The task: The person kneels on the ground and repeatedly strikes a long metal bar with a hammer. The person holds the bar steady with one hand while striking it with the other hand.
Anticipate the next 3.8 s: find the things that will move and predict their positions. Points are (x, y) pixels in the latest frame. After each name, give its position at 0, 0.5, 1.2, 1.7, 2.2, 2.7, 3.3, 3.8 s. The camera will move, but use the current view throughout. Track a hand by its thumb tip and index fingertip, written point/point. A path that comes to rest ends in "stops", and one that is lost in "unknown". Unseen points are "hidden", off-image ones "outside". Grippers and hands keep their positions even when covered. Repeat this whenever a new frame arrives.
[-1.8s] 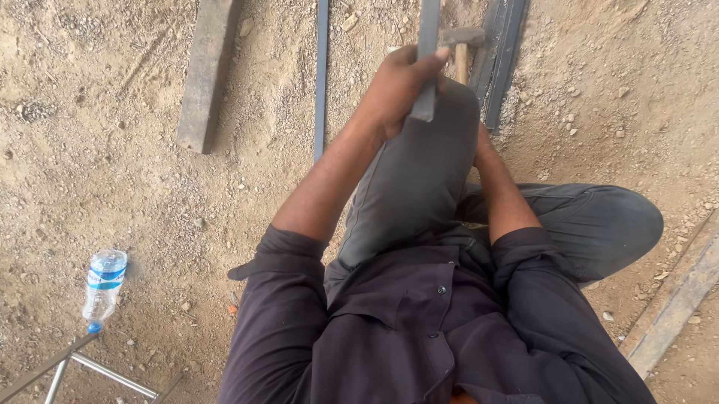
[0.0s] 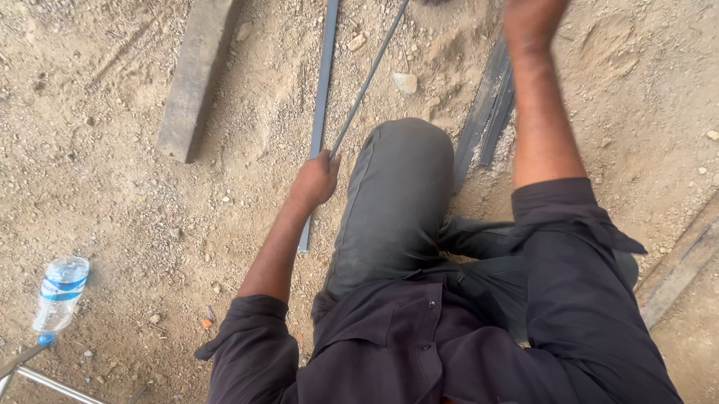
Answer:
long flat metal bar: (372, 73) (370, 61) (359, 63) (361, 59) (361, 49) (380, 54) (483, 76) (548, 79)
wooden-handled hammer: hidden (553, 7) outside outside outside (473, 105) (480, 92) (465, 125)
left hand: (338, 152)/(329, 155) (333, 152)/(326, 157) (319, 159)/(313, 167) (316, 155)/(307, 160) (311, 154)/(303, 157) (343, 144)/(351, 166) (471, 60)/(509, 97) (540, 19)/(564, 75)
right hand: (486, 0)/outside (535, 13)/outside (473, 11)/outside outside (481, 14)/outside (451, 148)/(452, 147) (451, 139)/(444, 139) (449, 147)/(458, 148)

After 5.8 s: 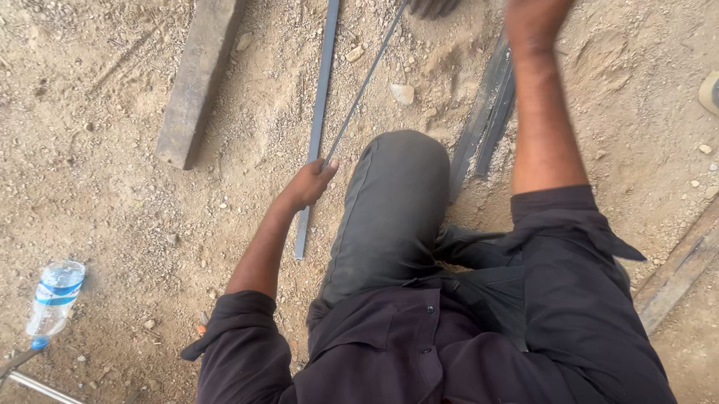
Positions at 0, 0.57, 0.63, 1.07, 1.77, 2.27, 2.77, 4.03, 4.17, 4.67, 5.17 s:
long flat metal bar: (368, 79) (368, 72) (367, 71) (359, 68) (435, 106) (535, 109) (544, 106) (510, 109) (477, 115) (379, 101) (376, 90)
wooden-handled hammer: hidden (597, 39) (648, 19) (505, 9) (507, 139) (488, 156) (486, 160) (485, 177) (493, 149) (493, 148) (606, 119)
left hand: (337, 160)/(330, 172) (332, 158)/(322, 174) (330, 158)/(320, 176) (324, 157)/(316, 175) (422, 148)/(430, 149) (512, 81)/(545, 95) (523, 75)/(546, 83) (508, 77)/(513, 81) (481, 84)/(486, 86) (362, 140)/(361, 130) (339, 163)/(337, 163)
right hand: outside (570, 22)/outside (603, 3)/outside (468, 23)/outside (447, 161)/(445, 160) (450, 164)/(453, 164) (449, 166)/(451, 164) (451, 163)/(451, 164) (451, 161)/(452, 164) (449, 160)/(452, 163) (485, 117)/(495, 108)

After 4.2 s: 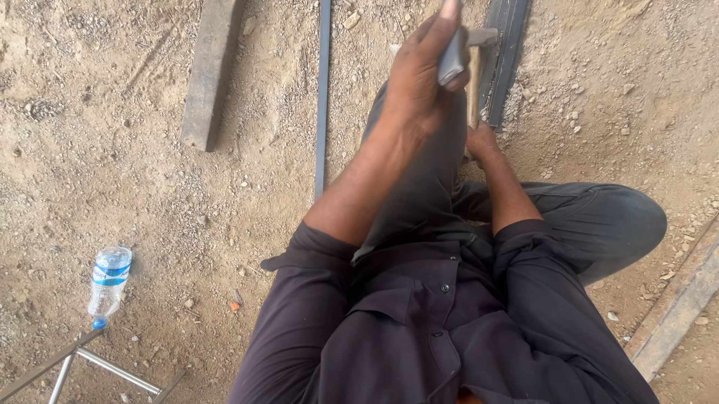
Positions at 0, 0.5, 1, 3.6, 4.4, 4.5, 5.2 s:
long flat metal bar: (453, 50) (364, 60) (369, 54) hidden (480, 8) (477, 7) (335, 133)
wooden-handled hammer: (474, 84) (472, 80) (500, 11) (467, 97) (428, 130) stops
left hand: (448, 13)/(459, 17) (351, 102)/(352, 94) (341, 134)/(341, 135) unknown
right hand: (462, 120)/(465, 124) (459, 119)/(464, 123) (483, 62)/(495, 50) (454, 116)/(465, 115) (473, 92)/(484, 94) (478, 88)/(489, 84) (433, 96)/(434, 82)

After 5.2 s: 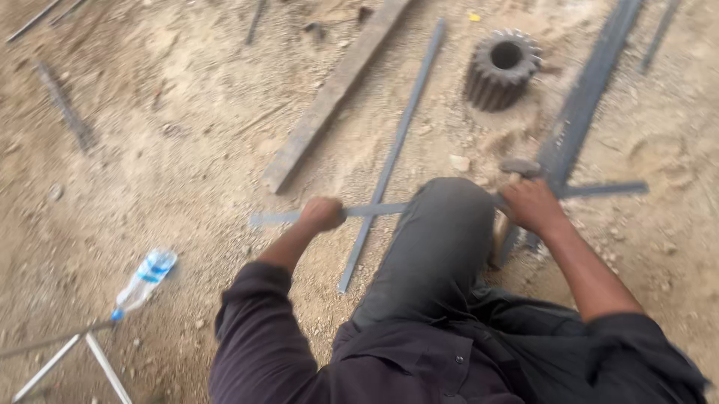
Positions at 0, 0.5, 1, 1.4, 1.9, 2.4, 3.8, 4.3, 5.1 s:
long flat metal bar: (407, 208) (469, 112) (462, 131) (460, 136) (543, 111) (562, 145) (481, 132) (488, 144) (500, 163)
wooden-handled hammer: (506, 213) (520, 207) hidden hidden hidden (516, 226) (534, 190) (527, 195) (533, 186)
left hand: (345, 212)/(337, 213) (419, 199)/(408, 199) (428, 196)/(425, 206) (450, 175)/(453, 194) (548, 118)/(569, 140) (549, 112)/(564, 131) (472, 142)/(475, 158) unknown
right hand: (499, 203)/(502, 193) (501, 240)/(511, 229) (484, 233)/(493, 222) (484, 227)/(493, 216) (494, 234)/(503, 216) (499, 233)/(514, 219) (497, 243)/(507, 231) (496, 236)/(512, 221) (507, 232)/(518, 222)

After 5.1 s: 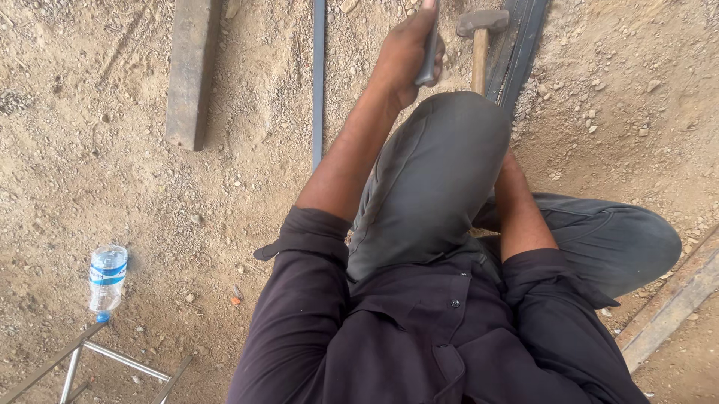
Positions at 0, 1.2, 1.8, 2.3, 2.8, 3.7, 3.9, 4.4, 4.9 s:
long flat metal bar: (431, 39) outside outside (467, 11) (530, 32) (367, 48) (363, 46) (370, 42) (371, 49)
wooden-handled hammer: (480, 65) outside (484, 71) hidden hidden (515, 11) outside outside outside
left hand: (429, 9)/(436, 33) (392, 55)/(392, 69) (407, 27)/(417, 54) unknown
right hand: (457, 116)/(468, 96) outside (469, 118)/(474, 108) (467, 118)/(461, 109) (463, 118)/(462, 107) (489, 69)/(498, 59) outside outside outside

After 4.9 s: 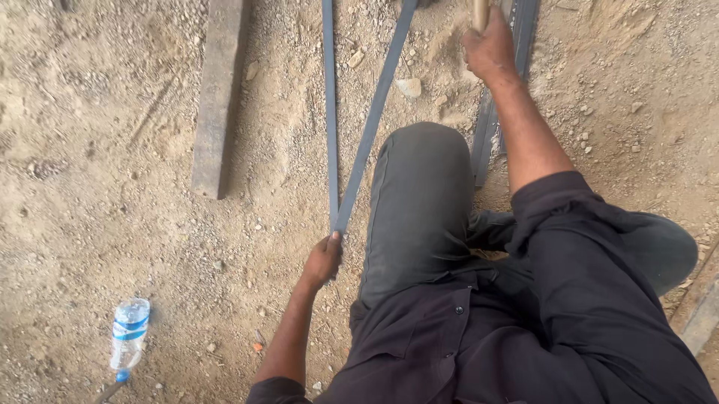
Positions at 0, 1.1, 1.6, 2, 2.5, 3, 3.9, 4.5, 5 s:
long flat metal bar: (376, 107) (380, 112) (510, 97) (542, 94) (524, 103) (547, 106) (402, 113) (368, 85) (373, 73)
wooden-handled hammer: (481, 11) (478, 99) (469, 133) (468, 133) (471, 146) (459, 67) (468, 98) (484, 75) outside
left hand: (335, 233)/(342, 252) (355, 232)/(358, 241) (479, 88)/(519, 86) (505, 74)/(549, 71) (513, 80)/(538, 65) (521, 80)/(557, 90) (391, 153)/(402, 159) (343, 171)/(341, 183) (343, 169)/(340, 182)
right hand: (469, 27)/(480, 12) (465, 155)/(476, 139) (458, 150)/(467, 137) (458, 153)/(468, 150) (456, 151)/(467, 145) (453, 155)/(460, 142) (459, 147)/(455, 148) (477, 135)/(482, 132) (467, 16)/outside

